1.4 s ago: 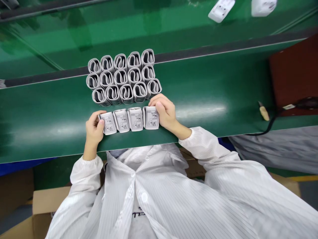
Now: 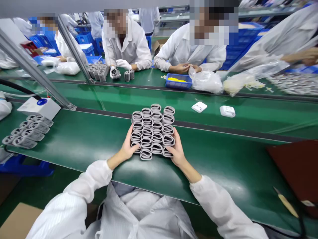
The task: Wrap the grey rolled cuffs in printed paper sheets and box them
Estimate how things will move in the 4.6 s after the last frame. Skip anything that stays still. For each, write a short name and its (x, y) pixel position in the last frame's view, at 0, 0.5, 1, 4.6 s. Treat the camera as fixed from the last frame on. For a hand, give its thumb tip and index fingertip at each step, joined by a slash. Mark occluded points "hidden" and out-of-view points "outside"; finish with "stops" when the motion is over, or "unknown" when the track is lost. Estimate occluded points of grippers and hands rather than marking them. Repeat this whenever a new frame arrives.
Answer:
row of four grey rolled cuffs: (137, 131) (142, 108) (137, 93) hidden
batch of fifteen grey rolled cuffs: (157, 129) (158, 109) (153, 95) hidden
left hand: (140, 142)/(133, 123) (146, 129)/(140, 111) (143, 122)/(145, 111) (173, 120)/(168, 110)
right hand: (164, 142)/(171, 124) (156, 126)/(167, 114) (162, 135)/(169, 121) (238, 145)/(244, 146)

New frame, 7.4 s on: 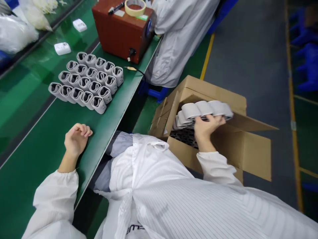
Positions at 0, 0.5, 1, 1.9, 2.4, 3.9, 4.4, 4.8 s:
batch of grey rolled cuffs: (204, 113) (157, 133) outside (27, 160) (33, 163) (37, 172) (55, 168) (41, 178)
left hand: (75, 125)/(82, 132) (55, 153)/(62, 156) outside/(17, 176) (28, 179)/(15, 172) (66, 163)/(54, 153) (82, 163)/(79, 154) (120, 155)/(108, 143) (105, 157)/(90, 145)

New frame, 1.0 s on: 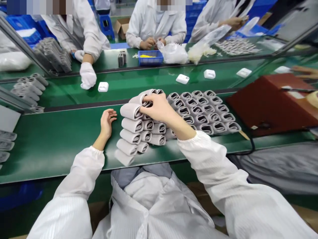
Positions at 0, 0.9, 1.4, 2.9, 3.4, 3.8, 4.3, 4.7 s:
batch of grey rolled cuffs: (142, 126) (141, 115) (137, 118) (135, 126) (140, 133) (139, 133) (141, 130) (140, 136)
left hand: (108, 110)/(112, 111) (112, 118)/(112, 108) (136, 134)/(136, 121) (143, 145)/(145, 137) (171, 176)/(171, 156) (167, 164)/(164, 144) (108, 108)/(110, 104) (113, 115)/(113, 118)
right hand: (137, 107)/(135, 106) (157, 116)/(153, 108) (149, 123)/(143, 114) (144, 109)/(145, 103) (140, 111)/(139, 102) (131, 107)/(127, 101) (149, 100)/(142, 101) (154, 113)/(152, 108)

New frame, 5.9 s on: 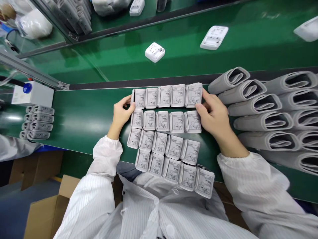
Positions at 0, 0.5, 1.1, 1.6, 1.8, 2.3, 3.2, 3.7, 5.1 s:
left hand: (135, 101)/(134, 95) (134, 102)/(129, 103) (134, 102)/(128, 104) (134, 102)/(128, 104) (134, 102)/(128, 104) (134, 102)/(128, 105) (132, 103)/(127, 105) (132, 103)/(127, 104) (132, 102)/(128, 102)

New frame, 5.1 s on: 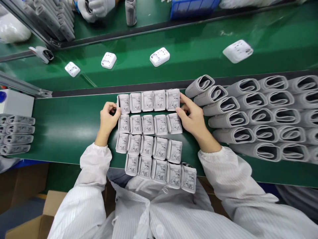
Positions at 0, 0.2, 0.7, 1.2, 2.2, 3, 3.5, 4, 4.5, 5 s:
row of four grey rolled cuffs: (160, 100) (154, 101) (154, 101) (154, 101) (154, 103) (165, 97) (169, 108) (177, 104) (180, 103) (149, 96)
grey rolled cuff: (124, 104) (124, 103) (124, 103) (124, 103) (123, 102) (128, 98) (48, 127) (42, 127) (37, 116) (35, 107)
left hand: (120, 108)/(115, 108) (120, 108)/(115, 108) (121, 108)/(115, 108) (121, 108)/(115, 108) (131, 110)/(126, 91) (137, 103)/(133, 80) (62, 126)/(42, 115) (50, 125)/(36, 121) (42, 116)/(29, 109) (80, 107)/(73, 101)
right hand: (175, 108)/(176, 92) (175, 108)/(177, 92) (175, 108)/(177, 92) (176, 108)/(177, 92) (159, 110)/(159, 92) (156, 104)/(164, 79) (152, 114)/(157, 89) (171, 109)/(173, 92) (175, 111)/(181, 96) (162, 102)/(168, 85)

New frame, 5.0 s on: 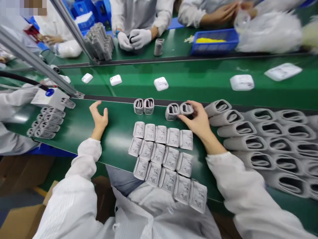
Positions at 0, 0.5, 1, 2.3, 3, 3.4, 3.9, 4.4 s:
left hand: (105, 108)/(100, 102) (154, 109)/(148, 99) (147, 105)/(148, 100) stops
right hand: (178, 116)/(185, 102) (173, 112)/(180, 97) (186, 107)/(183, 101) (182, 109)/(181, 104) (187, 107)/(183, 104) (190, 105)/(182, 104) stops

